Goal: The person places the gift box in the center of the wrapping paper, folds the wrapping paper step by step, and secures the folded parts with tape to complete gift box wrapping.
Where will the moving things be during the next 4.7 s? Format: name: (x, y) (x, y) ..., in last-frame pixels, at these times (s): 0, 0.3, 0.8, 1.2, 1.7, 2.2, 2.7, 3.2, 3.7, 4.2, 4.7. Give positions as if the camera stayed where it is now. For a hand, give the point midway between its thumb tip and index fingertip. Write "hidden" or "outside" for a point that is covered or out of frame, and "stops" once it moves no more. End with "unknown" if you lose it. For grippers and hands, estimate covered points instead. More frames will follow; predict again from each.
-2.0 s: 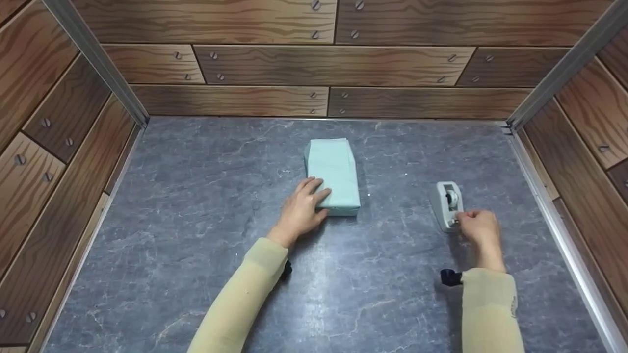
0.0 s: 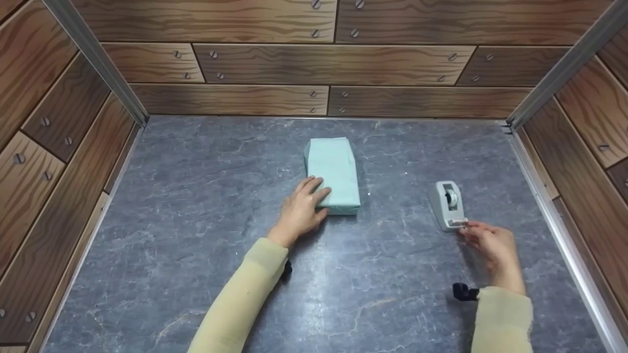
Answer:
small piece of clear tape: (463, 225) (464, 227) (461, 230) (461, 229) (462, 234) (442, 235) (391, 225) (358, 219) (337, 213) stops
right hand: (466, 229) (468, 232) (468, 234) (470, 232) (471, 237) (449, 236) (399, 227) (365, 223) (346, 216) stops

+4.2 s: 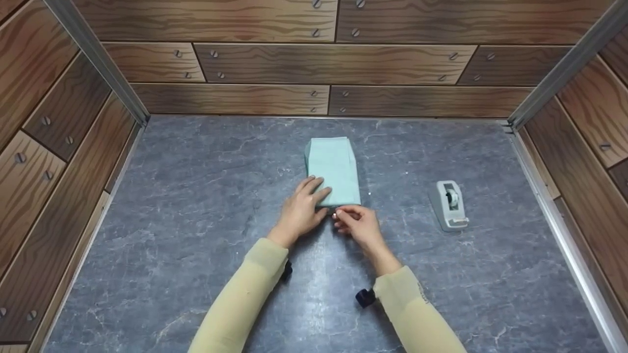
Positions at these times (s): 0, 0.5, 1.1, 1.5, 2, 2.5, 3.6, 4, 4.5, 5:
right hand: (344, 214) (344, 214) (343, 212) (342, 209) (343, 213) (345, 218) (357, 201) (351, 197) (353, 200) (357, 191)

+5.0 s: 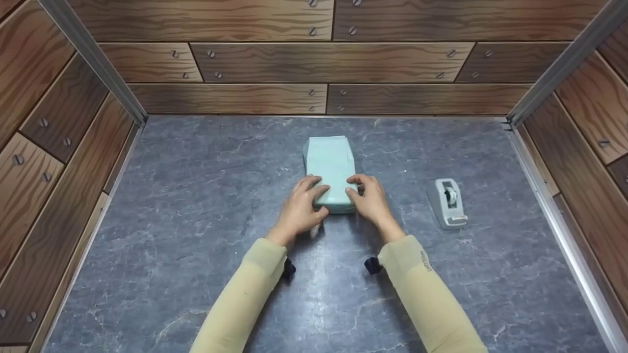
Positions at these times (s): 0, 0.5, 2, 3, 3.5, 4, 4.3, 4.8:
left hand: (336, 200) (320, 186) (321, 196) (325, 184) (323, 182) (323, 180) stops
right hand: (355, 190) (361, 182) (369, 196) (369, 187) (369, 186) (370, 182) stops

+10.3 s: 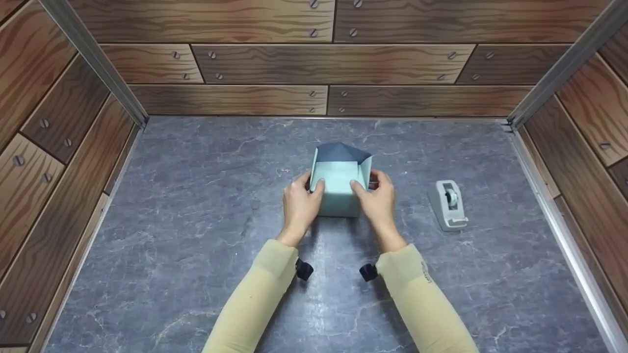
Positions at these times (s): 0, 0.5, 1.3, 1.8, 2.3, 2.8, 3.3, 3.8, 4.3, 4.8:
right hand: (367, 180) (368, 176) (373, 187) (373, 188) (376, 180) (376, 172) (377, 164) (374, 181) (366, 187) (365, 189)

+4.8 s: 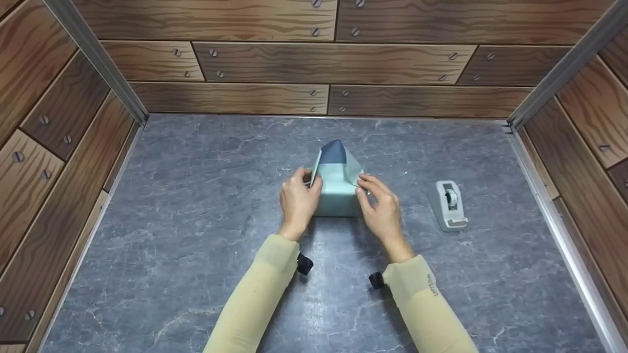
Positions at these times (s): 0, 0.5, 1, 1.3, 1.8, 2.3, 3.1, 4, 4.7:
right hand: (365, 189) (356, 191) (345, 191) (349, 190) (368, 193) (347, 193) (368, 173) (363, 174) (360, 172)

